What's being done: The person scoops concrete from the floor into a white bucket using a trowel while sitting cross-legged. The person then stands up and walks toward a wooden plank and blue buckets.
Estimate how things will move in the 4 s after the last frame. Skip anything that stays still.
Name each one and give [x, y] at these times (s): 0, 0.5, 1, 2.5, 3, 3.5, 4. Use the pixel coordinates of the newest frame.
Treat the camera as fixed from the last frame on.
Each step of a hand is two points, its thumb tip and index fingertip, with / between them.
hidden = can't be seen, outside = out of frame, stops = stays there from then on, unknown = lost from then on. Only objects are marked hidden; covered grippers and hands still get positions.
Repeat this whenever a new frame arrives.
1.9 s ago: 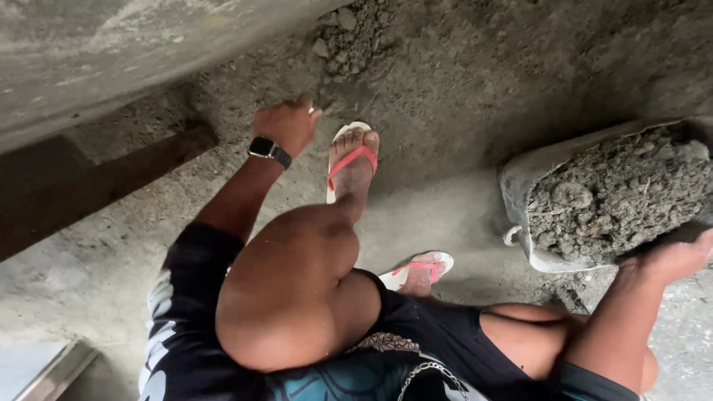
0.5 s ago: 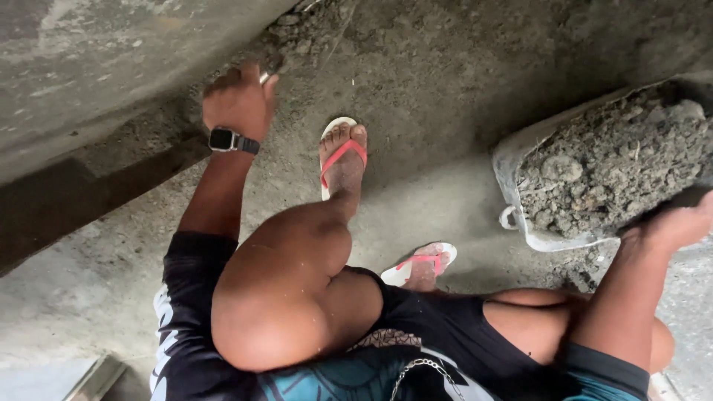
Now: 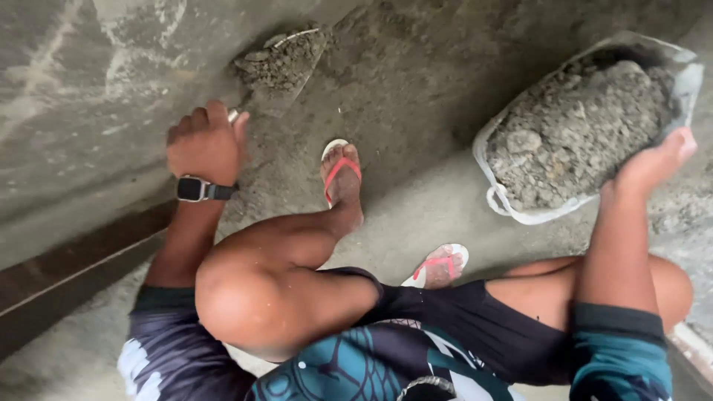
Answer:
metal trowel with wooden handle: [278, 78] [509, 115] [580, 187] [351, 55] [333, 86] [317, 117] [287, 117]
white bucket of concrete rubble: [582, 131] [550, 132] [565, 139] [570, 127] [560, 133] [571, 137] [565, 135]
left hand: [244, 116]/[216, 114] [426, 136]/[397, 112] [542, 194]/[524, 205] [344, 76]/[338, 98] [324, 140]/[321, 129] [293, 148]/[284, 163] [260, 136]/[258, 143]
right hand: [681, 135]/[676, 125] [658, 130]/[661, 120] [700, 163]/[663, 119] [666, 125]/[647, 99] [649, 122]/[634, 96] [663, 124]/[659, 109] [667, 132]/[652, 115]

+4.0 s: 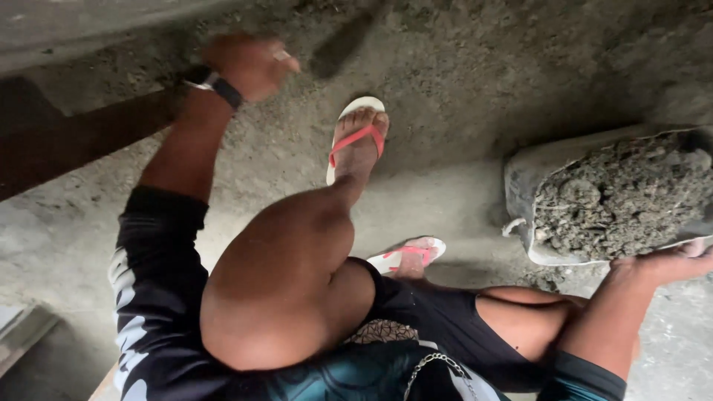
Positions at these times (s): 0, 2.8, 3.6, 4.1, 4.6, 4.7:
metal trowel with wooden handle: [338, 47] hidden [631, 224] [587, 194] [539, 201] [535, 202]
white bucket of concrete rubble: [615, 194] hidden [668, 207] [650, 207] [608, 202] [608, 204]
left hand: [295, 62]/[281, 64] [322, 29]/[314, 23] [580, 192]/[577, 170] [539, 185]/[517, 193] [496, 194]/[487, 190] [501, 195]/[485, 194]

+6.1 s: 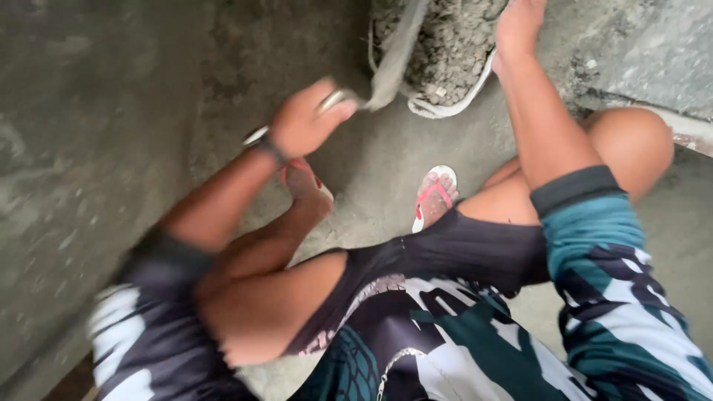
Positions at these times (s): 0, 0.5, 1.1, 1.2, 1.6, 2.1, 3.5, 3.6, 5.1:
metal trowel with wooden handle: [390, 67] [411, 93] [348, 141] [348, 125] [363, 90] [349, 46] outside hidden outside
white bucket of concrete rubble: hidden hidden [434, 46] [438, 47] [458, 11] stops
left hand: [354, 108]/[332, 113] [370, 144]/[364, 137] [323, 208]/[309, 196] [324, 199]/[311, 184] [339, 176]/[333, 149] [387, 136]/[380, 135] outside outside outside

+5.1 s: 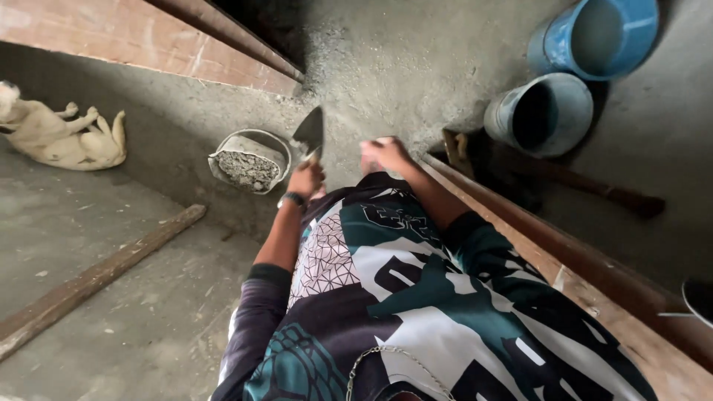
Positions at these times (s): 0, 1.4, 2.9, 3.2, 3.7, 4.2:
metal trowel with wooden handle: [310, 133] [413, 172] [411, 160] [407, 151] [390, 155] [392, 152]
left hand: [311, 163]/[319, 169] [260, 296]/[255, 295] [284, 311]/[287, 303] [215, 244]/[223, 244] [280, 224]/[278, 234] [272, 213]/[274, 222]
right hand: [361, 142]/[368, 155] [409, 188]/[407, 191] [417, 173]/[416, 174] [413, 163]/[416, 166] [394, 164]/[398, 173] [394, 175]/[399, 176]

